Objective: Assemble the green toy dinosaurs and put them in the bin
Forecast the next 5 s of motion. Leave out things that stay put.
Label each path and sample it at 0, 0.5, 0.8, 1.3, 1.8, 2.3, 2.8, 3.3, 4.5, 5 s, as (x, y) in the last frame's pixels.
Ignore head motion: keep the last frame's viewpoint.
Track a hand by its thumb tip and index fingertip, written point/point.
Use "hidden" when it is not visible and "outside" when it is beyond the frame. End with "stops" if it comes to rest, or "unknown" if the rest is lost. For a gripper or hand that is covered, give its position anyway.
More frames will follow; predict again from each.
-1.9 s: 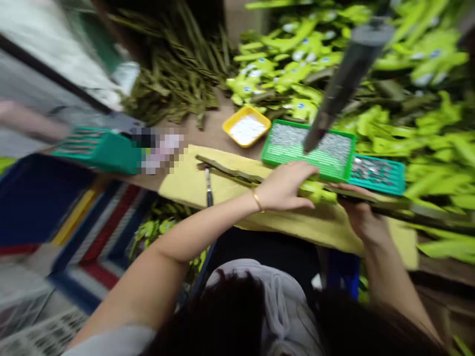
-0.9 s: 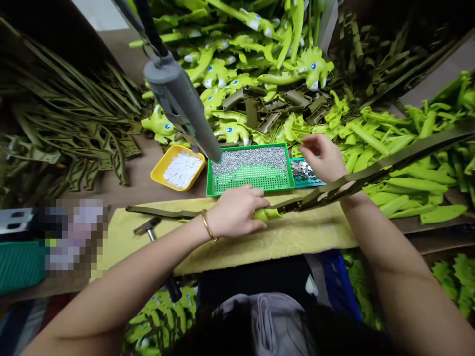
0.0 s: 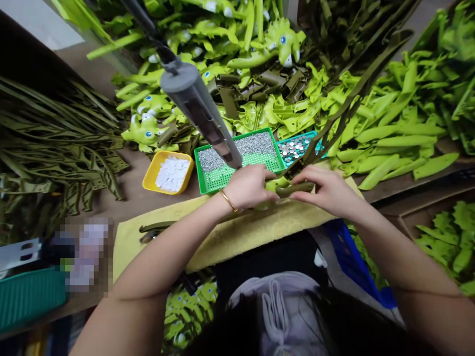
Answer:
green dinosaur toy bow with olive frame: (267, 192) (258, 201) (260, 206) (261, 198) (261, 194) (252, 195) (244, 201) (243, 199) (233, 212) (239, 215)
olive plastic grip cover: (295, 188) (292, 171) (297, 189) (290, 187) (288, 170) (293, 175) (287, 181) (290, 179) (275, 207) (268, 207)
lime green tail shell, hollow half: hidden hidden hidden hidden hidden (389, 129) (310, 162) (309, 163) (301, 191) hidden
lime green tail shell, outer half: hidden hidden hidden hidden hidden hidden hidden hidden (396, 96) (301, 189)
left hand: (281, 197)/(276, 180) (281, 196)/(272, 185) (278, 212)/(275, 187) (286, 206)/(277, 186) (293, 186)/(288, 173) (298, 172)/(293, 179) (295, 178)/(292, 156) (294, 179)/(295, 157) (287, 204)/(283, 206) (286, 192)/(287, 196)
right hand: (295, 194)/(297, 184) (282, 185)/(301, 158) (276, 207)/(281, 187) (280, 193)/(278, 186) (329, 136)/(340, 135) (372, 133)/(382, 122) (319, 157)/(310, 147) (318, 160)/(310, 154) (389, 100)/(393, 95) (297, 200)/(292, 184)

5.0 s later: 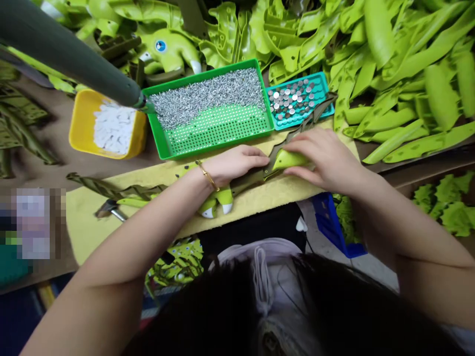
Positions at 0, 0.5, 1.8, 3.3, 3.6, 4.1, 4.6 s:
green dinosaur toy bow with olive frame: (210, 190) (211, 190) (275, 167) (234, 186) (233, 184) (205, 179) (180, 189)
olive plastic grip cover: (247, 180) (245, 184) (286, 158) (261, 181) (263, 178) (260, 173) (241, 183)
lime green tail shell, outer half: (291, 159) (277, 162) (303, 153) (291, 146) (297, 141) (288, 162) (265, 177)
grey electric screwdriver: (67, 57) (67, 57) (67, 57) (67, 57) (67, 57) (67, 57) (151, 65)
left hand: (272, 162)/(273, 167) (278, 175)/(272, 171) (348, 138)/(319, 135) (289, 169)/(275, 169) (296, 175)/(276, 165) (270, 183)/(270, 159) (247, 192)/(255, 177)
right hand: (284, 174)/(280, 152) (272, 173)/(262, 162) (315, 133)/(313, 152) (263, 166)/(264, 179) (269, 166)/(266, 177) (418, 112)/(399, 97) unknown

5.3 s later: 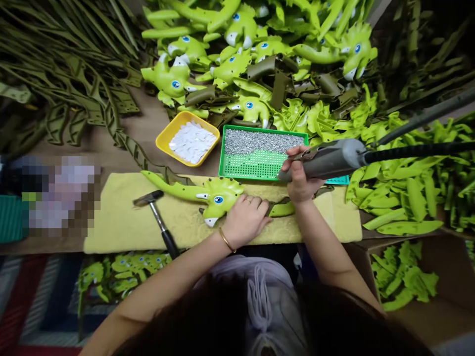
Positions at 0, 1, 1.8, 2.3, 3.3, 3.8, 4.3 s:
grey electric screwdriver: (328, 161) (378, 220) (350, 159) (338, 230) (325, 152) (341, 165) (334, 206)
right hand: (294, 163)/(303, 150) (339, 211)/(347, 198) (311, 157)/(323, 148) (299, 226)/(312, 205) (284, 156)/(297, 144) (298, 170)/(315, 147) (286, 209)/(299, 185)

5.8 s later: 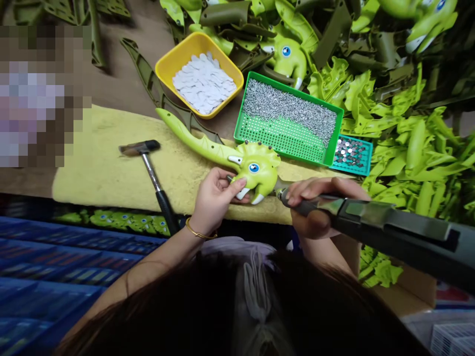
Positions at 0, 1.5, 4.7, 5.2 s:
grey electric screwdriver: (390, 232) (387, 162) hidden hidden
left hand: (250, 180)/(233, 177) (249, 183)/(235, 180) (251, 202)/(238, 181) (253, 202)/(237, 182)
right hand: (304, 216)/(337, 180) (340, 164)/(364, 122) unknown

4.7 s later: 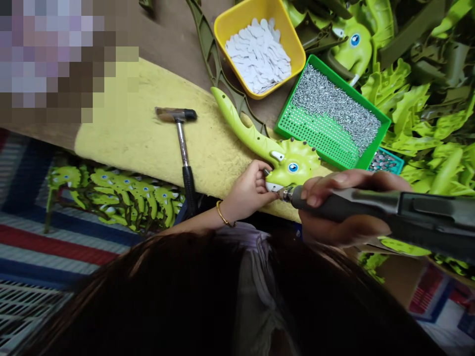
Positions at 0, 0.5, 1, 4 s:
green dinosaur toy bow with olive frame: (295, 167) (295, 167) (296, 171) (304, 181)
left hand: (283, 197)/(271, 173) (287, 198)/(270, 173) (291, 202)/(272, 180) (271, 166)/(255, 159)

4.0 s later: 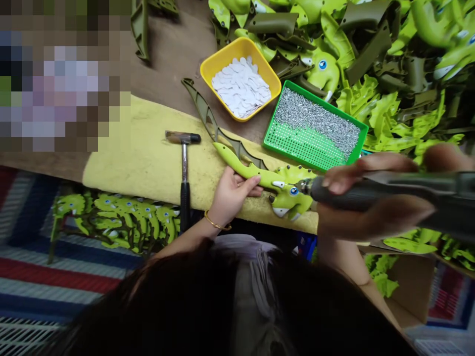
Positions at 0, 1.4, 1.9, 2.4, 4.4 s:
green dinosaur toy bow with olive frame: (292, 191) (307, 195) (294, 199) (294, 198) (303, 196)
lime green tail shell, outer half: (364, 217) (370, 211) (360, 211) (360, 212) (371, 224)
grey electric screwdriver: hidden (425, 143) hidden hidden (284, 144)
left hand: (260, 181)/(246, 175) (267, 177)/(253, 169) (268, 177)/(255, 168) (266, 178)/(252, 169) (248, 171)/(234, 168)

